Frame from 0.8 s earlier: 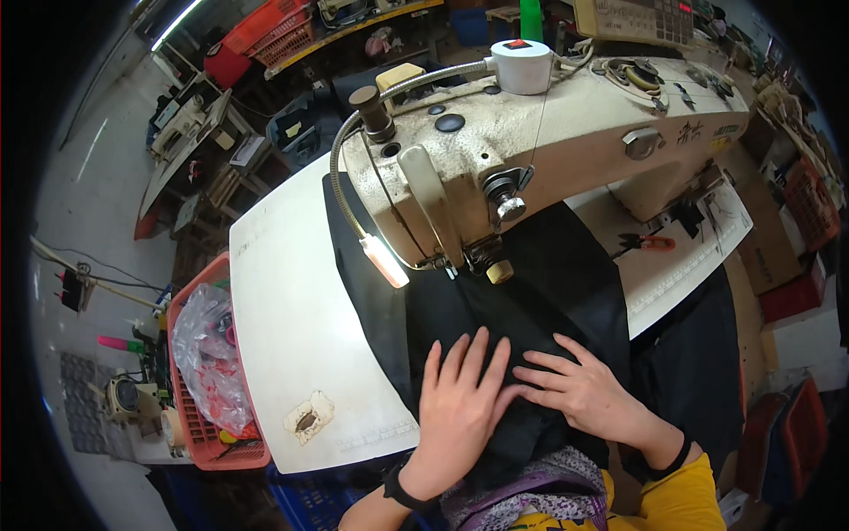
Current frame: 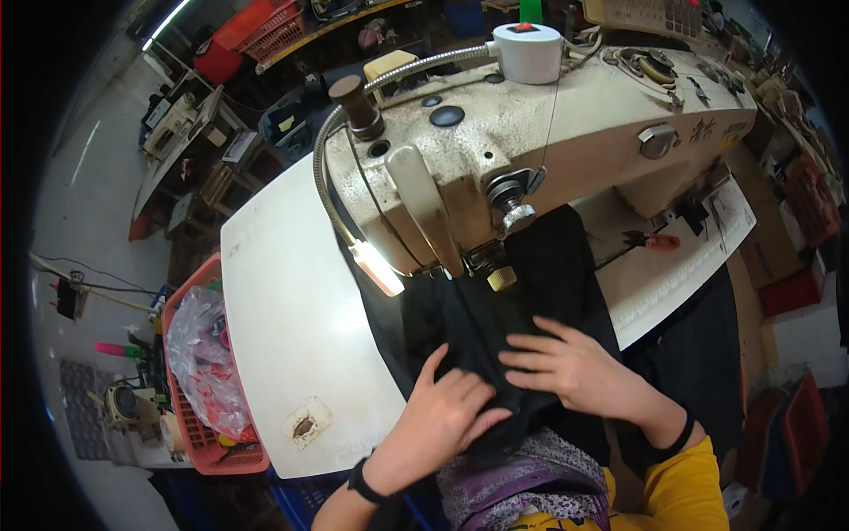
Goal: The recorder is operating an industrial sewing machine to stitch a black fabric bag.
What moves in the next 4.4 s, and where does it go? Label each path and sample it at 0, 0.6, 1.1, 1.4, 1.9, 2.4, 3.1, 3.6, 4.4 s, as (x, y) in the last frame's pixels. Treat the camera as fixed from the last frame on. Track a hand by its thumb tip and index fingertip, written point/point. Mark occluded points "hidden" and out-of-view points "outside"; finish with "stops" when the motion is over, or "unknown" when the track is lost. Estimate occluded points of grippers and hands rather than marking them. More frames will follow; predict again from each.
black fabric bag: (484, 319) (491, 332) (483, 332) (484, 332) (485, 330) (487, 314) (469, 297) stops
left hand: (502, 418)/(487, 397) (476, 447)/(497, 423) (475, 439)/(495, 411) (475, 436)/(489, 419) (505, 444)/(510, 392) (496, 382)/(465, 321) (472, 341)/(443, 278) (452, 326)/(440, 282) (446, 373)/(478, 334)
right hand: (549, 387)/(518, 376) (550, 418)/(543, 402) (547, 410)/(534, 399) (544, 413)/(543, 409) (544, 417)/(537, 414) (550, 414)/(537, 410) (530, 368)/(514, 360) (527, 352)/(509, 342) (521, 359)/(498, 339)

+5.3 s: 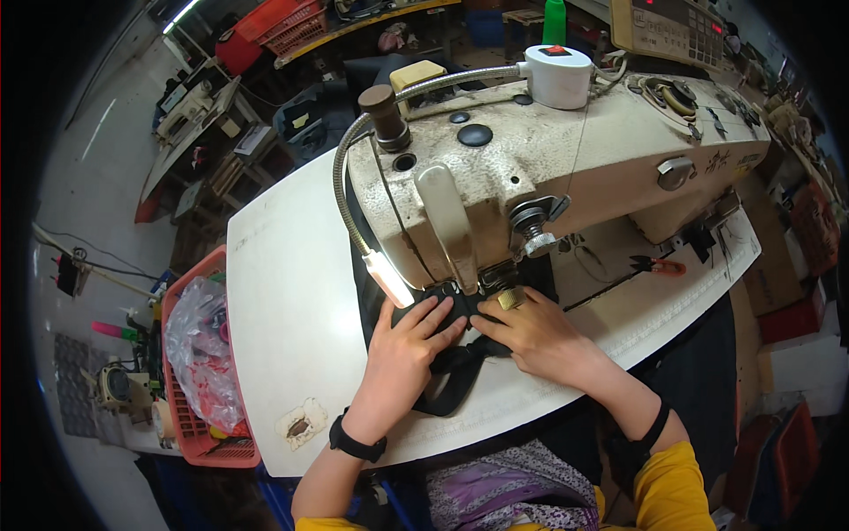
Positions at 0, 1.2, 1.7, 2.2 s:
black fabric bag: (448, 299) (375, 278) (359, 191) (370, 186)
left hand: (423, 347)/(463, 318) (472, 337)/(476, 319) (411, 283)/(416, 272) (345, 221)/(306, 192)
right hand: (507, 338)/(480, 318) (500, 316)/(491, 295) (480, 298)/(483, 276) (609, 338)/(604, 313)

